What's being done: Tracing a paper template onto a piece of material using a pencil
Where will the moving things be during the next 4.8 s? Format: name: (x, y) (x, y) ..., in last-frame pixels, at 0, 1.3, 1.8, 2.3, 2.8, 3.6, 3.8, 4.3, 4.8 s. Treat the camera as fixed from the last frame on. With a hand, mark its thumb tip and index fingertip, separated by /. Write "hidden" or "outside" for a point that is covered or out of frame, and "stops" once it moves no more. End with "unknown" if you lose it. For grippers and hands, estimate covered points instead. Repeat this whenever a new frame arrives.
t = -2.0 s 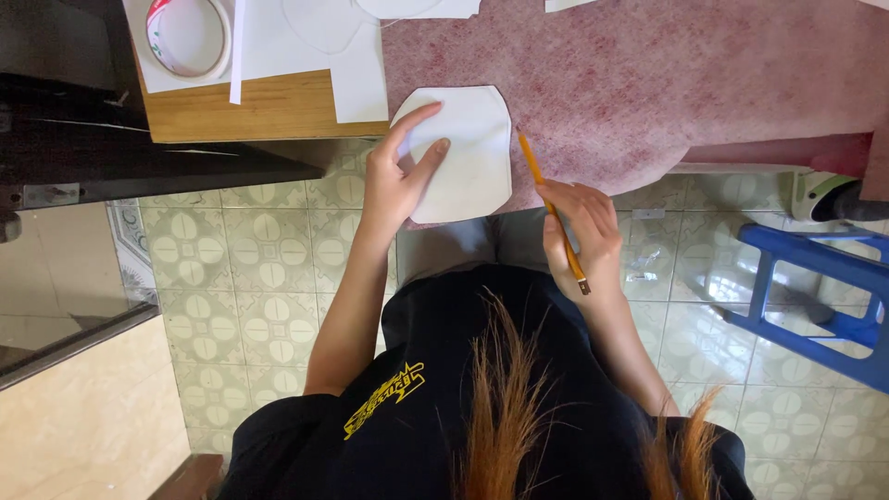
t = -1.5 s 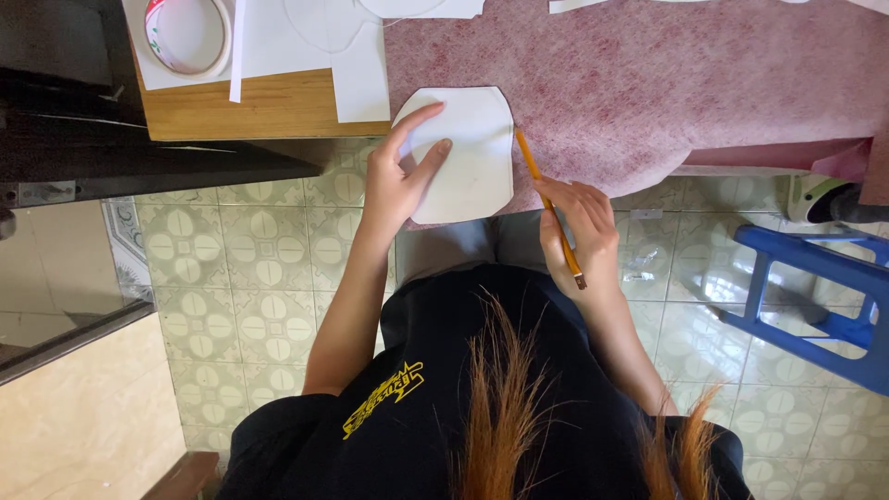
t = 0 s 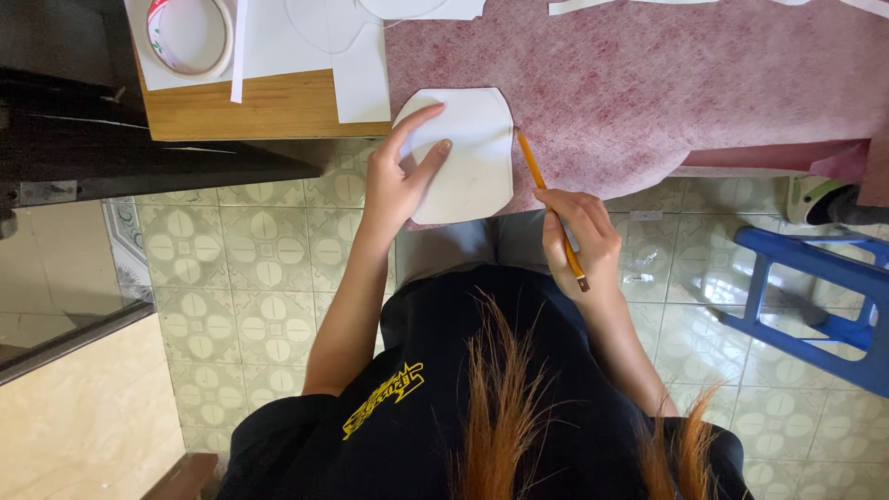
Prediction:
right hand: (553, 212)/(537, 196) (549, 226)/(534, 211) (554, 212)/(538, 198) (552, 213)/(536, 199) (553, 224)/(535, 211) (552, 210)/(536, 194) (551, 209)/(536, 196) (553, 219)/(537, 208) (565, 223)/(549, 211)

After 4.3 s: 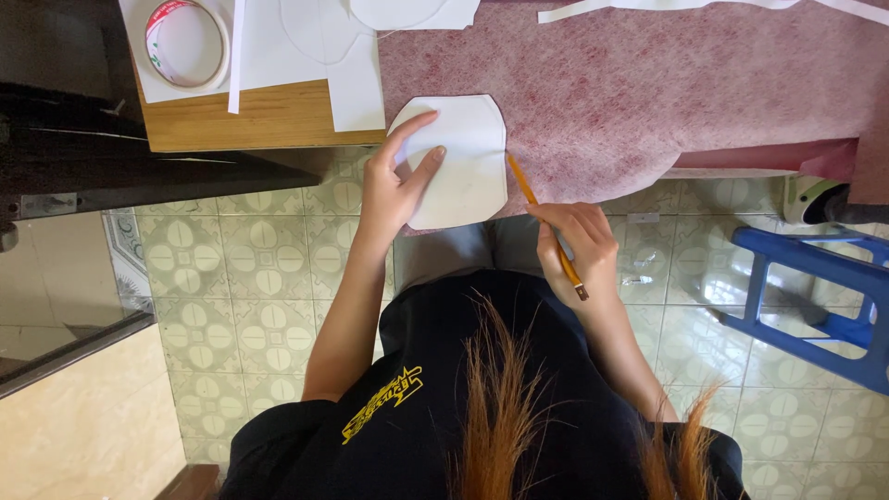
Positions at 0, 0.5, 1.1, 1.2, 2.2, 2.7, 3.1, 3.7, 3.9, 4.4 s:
orange pencil: (546, 225) (555, 225) (544, 211) (544, 212) (551, 222) (545, 211) (546, 218) (562, 217) (558, 215) (568, 228)
right hand: (547, 222)/(531, 212) (559, 226)/(542, 214) (544, 212)/(530, 198) (543, 212)/(529, 199) (556, 224)/(539, 209) (545, 213)/(529, 199) (548, 220)/(531, 207) (563, 223)/(548, 202) (540, 216)/(547, 206) (553, 205)/(549, 187)

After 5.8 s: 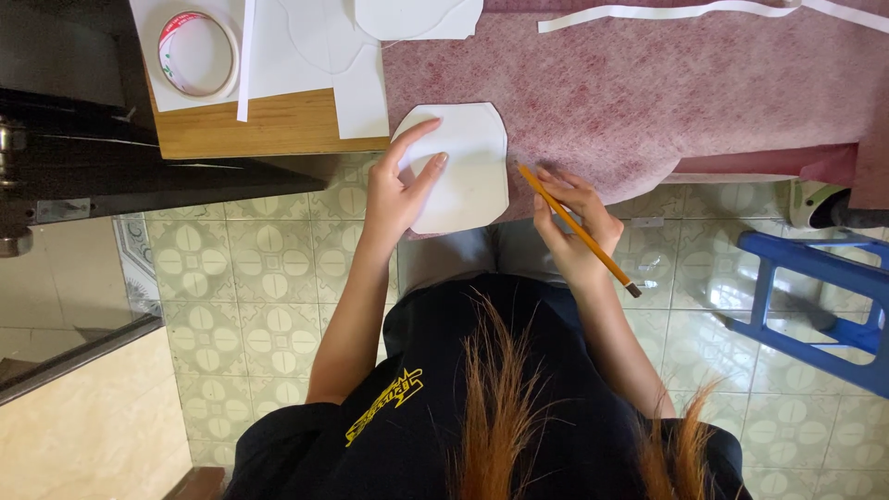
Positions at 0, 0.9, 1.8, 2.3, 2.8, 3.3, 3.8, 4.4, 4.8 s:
orange pencil: (578, 229) (554, 232) (572, 260) (528, 245) (516, 239) stops
right hand: (535, 195)/(542, 189) (523, 194)/(526, 190) (542, 217)/(536, 204) (491, 229)/(513, 239) (493, 222)/(497, 234) (495, 220)/(510, 247) (497, 221)/(513, 247) (490, 219)/(510, 247) (490, 220)/(510, 248)

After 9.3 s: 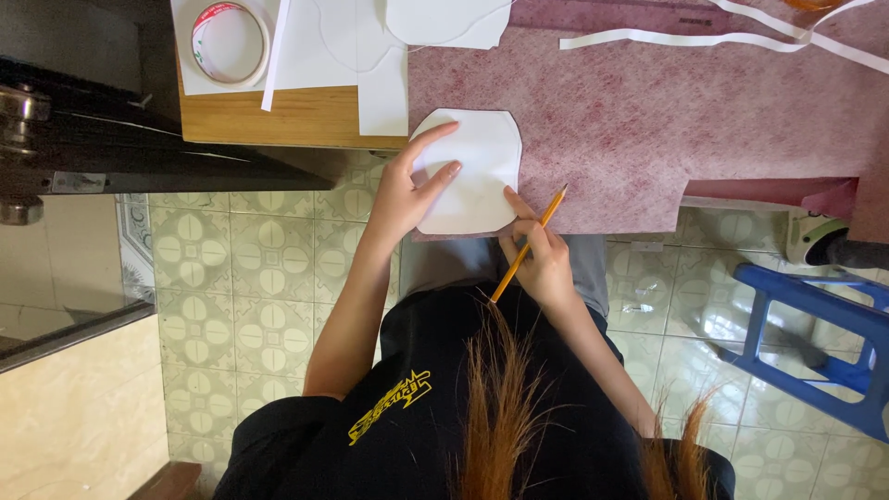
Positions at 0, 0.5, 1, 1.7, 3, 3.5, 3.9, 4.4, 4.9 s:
orange pencil: (529, 244) (531, 245) (531, 245) (554, 264) (535, 246) stops
left hand: (461, 165)/(456, 124) (461, 169)/(456, 126) (462, 165)/(457, 125) (465, 165)/(459, 125) (457, 176)/(452, 123) (374, 164)/(355, 134) (403, 171)/(430, 160) (441, 137)/(465, 154) (448, 138)/(453, 156)
right hand: (506, 227)/(516, 242) (505, 228)/(516, 247) (505, 228)/(519, 244) (511, 248)/(534, 248) (507, 221)/(526, 249) stops

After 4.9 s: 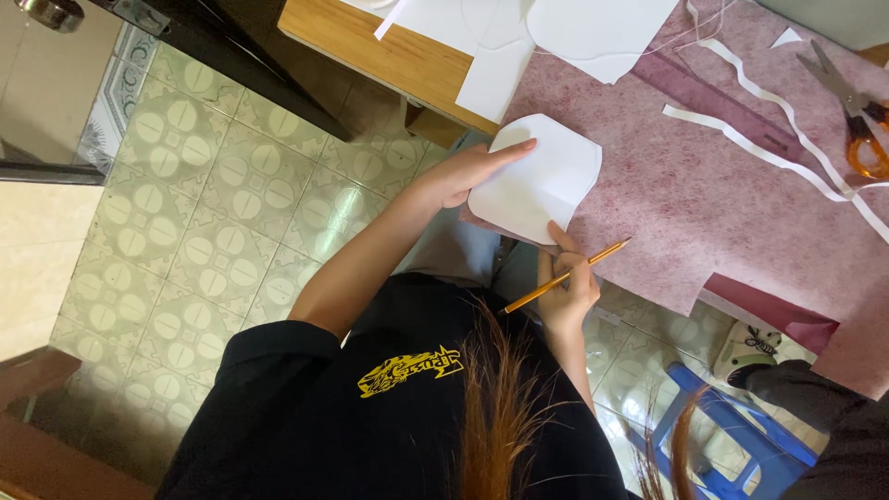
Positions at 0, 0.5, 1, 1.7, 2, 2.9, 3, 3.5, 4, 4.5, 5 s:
left hand: (544, 147)/(522, 165) (547, 148)/(521, 162) (542, 145)/(516, 160) (557, 207)/(592, 165) (562, 198)/(595, 165) (555, 186)/(594, 164) (556, 186)/(595, 165) (563, 191)/(596, 167) (563, 190)/(597, 166) (564, 191)/(598, 169) (564, 196)/(557, 193)

